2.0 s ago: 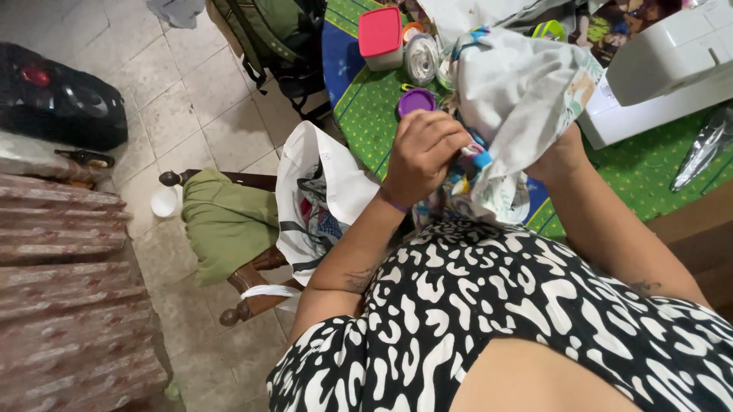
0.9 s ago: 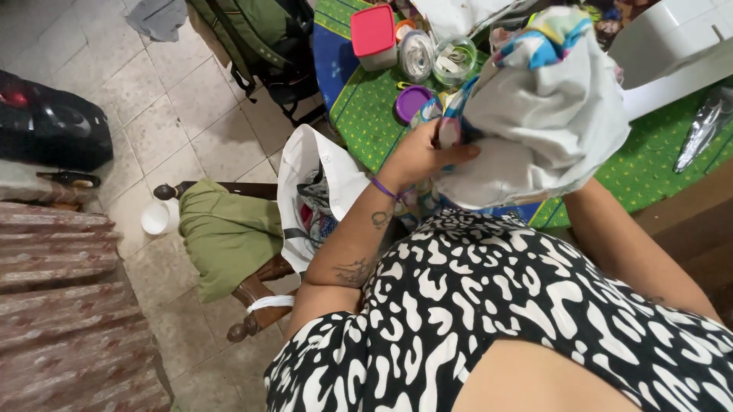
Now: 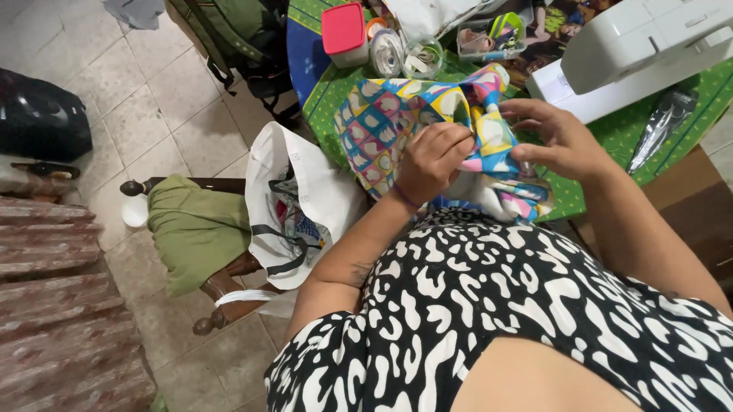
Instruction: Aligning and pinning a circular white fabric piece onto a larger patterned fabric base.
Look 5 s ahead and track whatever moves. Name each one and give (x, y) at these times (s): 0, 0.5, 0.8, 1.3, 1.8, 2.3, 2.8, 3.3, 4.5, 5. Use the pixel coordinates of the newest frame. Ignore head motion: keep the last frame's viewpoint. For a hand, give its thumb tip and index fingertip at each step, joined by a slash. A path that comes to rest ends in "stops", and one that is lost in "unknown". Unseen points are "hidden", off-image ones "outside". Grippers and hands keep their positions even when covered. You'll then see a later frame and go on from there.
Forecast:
colorful checkered fabric: (447, 137) (454, 140) (438, 130) (441, 130) (431, 134) (450, 118) (488, 117) (481, 125) (460, 93) (466, 103)
left hand: (465, 147)/(473, 141) (453, 140)/(438, 125) (450, 139)/(443, 132) (453, 141)/(454, 120) (480, 153)/(473, 128) (483, 137)/(478, 120) (408, 137)/(410, 79) (403, 80)/(415, 73) (436, 138)/(431, 133) (414, 112)/(437, 107)
right hand: (510, 150)/(502, 109) (505, 107)/(510, 106) (481, 140)/(485, 110) (482, 139)/(484, 107) (499, 113)/(482, 96) (497, 111)/(500, 91) (525, 92)/(529, 93) (520, 107)/(521, 110) (494, 106)/(498, 91) (507, 90)/(502, 99)

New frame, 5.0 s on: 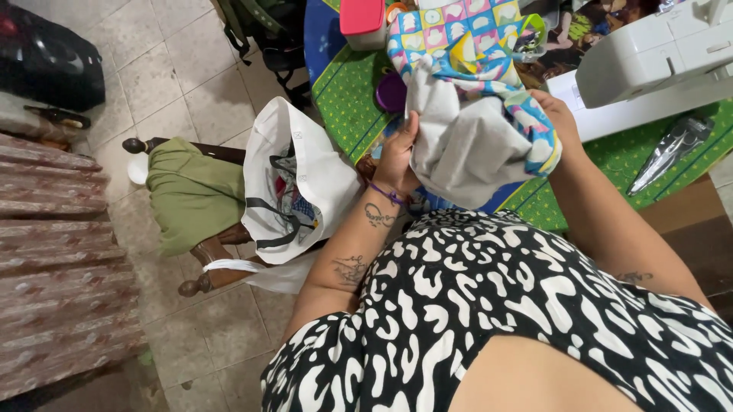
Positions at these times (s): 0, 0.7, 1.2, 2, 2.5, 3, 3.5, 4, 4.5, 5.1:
colorful checkered fabric: (472, 103) (488, 89) (501, 124) (460, 126) (451, 126) (450, 133) (445, 117) (464, 137) (472, 152) (450, 161)
round white leaf-print fabric: hidden hidden hidden hidden hidden (447, 162) (460, 152) (475, 133) (477, 123) (447, 121)
left hand: (416, 106)/(440, 104) (440, 96)/(467, 87) (449, 86)/(461, 92) (472, 180)/(457, 128) (490, 163)/(484, 155) (450, 141)/(444, 117) (424, 136)/(419, 126) (413, 120)/(397, 128) (394, 117)/(395, 115) (385, 100)/(384, 103)
right hand: (517, 95)/(511, 103) (539, 91)/(532, 96) (549, 86)/(547, 94) (500, 91)/(511, 106) (432, 144)/(439, 146) (468, 172)/(487, 136) (519, 137)/(511, 120) (559, 94)/(567, 89) (569, 81)/(580, 72) (479, 154)/(502, 138)

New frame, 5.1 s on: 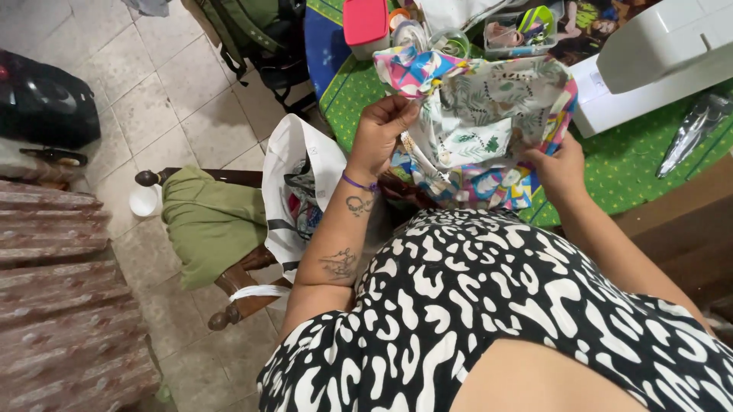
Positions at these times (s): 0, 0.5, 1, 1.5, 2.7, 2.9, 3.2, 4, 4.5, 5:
colorful checkered fabric: (487, 160) (488, 164) (471, 171) (482, 172) (471, 190) (472, 190) (489, 179) (490, 171) (490, 167) (501, 163)
round white leaf-print fabric: (481, 120) (483, 130) (476, 147) (480, 148) (466, 182) (472, 183) (476, 165) (474, 152) stops
left hand: (418, 105)/(416, 108) (397, 95)/(398, 101) (438, 182)/(419, 175) (413, 156)/(412, 164) (425, 193)/(419, 195) (413, 193)/(415, 197) (394, 197)/(396, 198) (404, 176)/(388, 172) (395, 130)/(399, 154) (394, 152)/(392, 153)
right hand: (514, 151)/(536, 132) (550, 125)/(552, 132) (498, 218)/(501, 190) (572, 200)/(566, 199) (461, 146)/(464, 129) (459, 145)/(458, 138) (505, 115)/(504, 113) (559, 159)/(564, 148) (584, 187)/(587, 194) (616, 170)/(608, 153)

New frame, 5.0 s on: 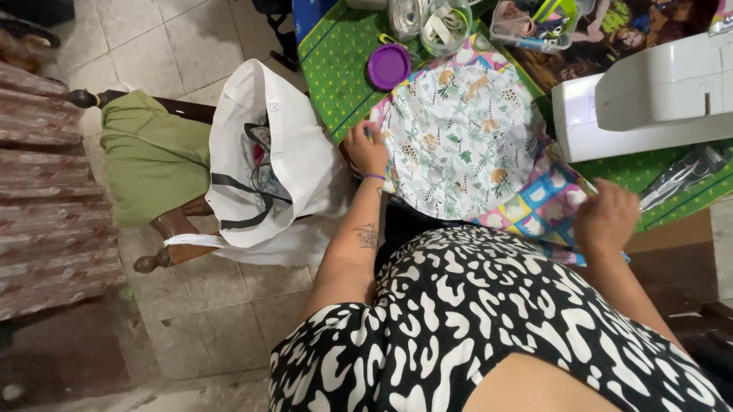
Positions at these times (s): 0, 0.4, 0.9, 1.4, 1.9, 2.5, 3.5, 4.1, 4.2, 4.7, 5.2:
colorful checkered fabric: (481, 166) (503, 167) stops
left hand: (375, 125)/(373, 124) (429, 169)/(410, 131) (407, 166)/(392, 145) (393, 148)/(398, 133) (401, 152)/(410, 126) (429, 160)/(458, 115) (487, 124)/(496, 114) (507, 97)/(506, 95) (503, 90)/(501, 87) (455, 121)/(463, 120) (448, 118)/(459, 127)
right hand: (592, 203)/(592, 183) (469, 182)/(478, 143) (451, 159)/(453, 148) (407, 105)/(409, 106) (432, 91)/(431, 94) (497, 93)/(502, 86) (508, 135)/(508, 139) (498, 148)/(498, 149) (497, 148)/(497, 149) (470, 134)/(474, 134) (445, 126)/(444, 121)

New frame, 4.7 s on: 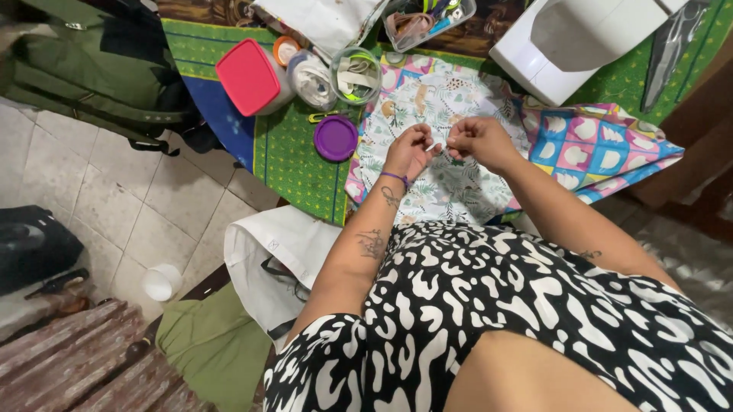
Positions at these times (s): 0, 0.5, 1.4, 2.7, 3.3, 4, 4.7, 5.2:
left hand: (424, 133)/(431, 127) (417, 136)/(432, 136) (361, 145)/(346, 122) (471, 221)/(455, 189) (465, 210)/(451, 190) (427, 169)/(434, 164) (351, 156)/(323, 137) (416, 213)/(401, 198)
right hand: (448, 141)/(451, 137) (420, 152)/(416, 147) (517, 155)/(520, 147) (511, 185)/(506, 184) (530, 162)/(528, 161) (439, 178)/(428, 162) (483, 205)/(480, 201) (474, 214)/(475, 208)

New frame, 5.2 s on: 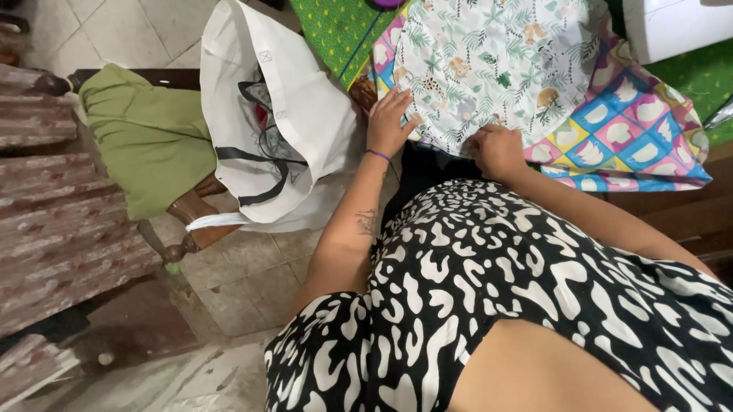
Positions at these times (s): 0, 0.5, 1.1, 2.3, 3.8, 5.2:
left hand: (420, 120)/(414, 96) (417, 116)/(411, 79) (411, 89)/(402, 71) (402, 73)/(395, 79) (416, 94)/(414, 89) (423, 116)/(420, 81)
right hand: (471, 152)/(476, 148) (473, 128)/(476, 124) (396, 0)/(395, 5) outside (407, 50)/(433, 49) unknown

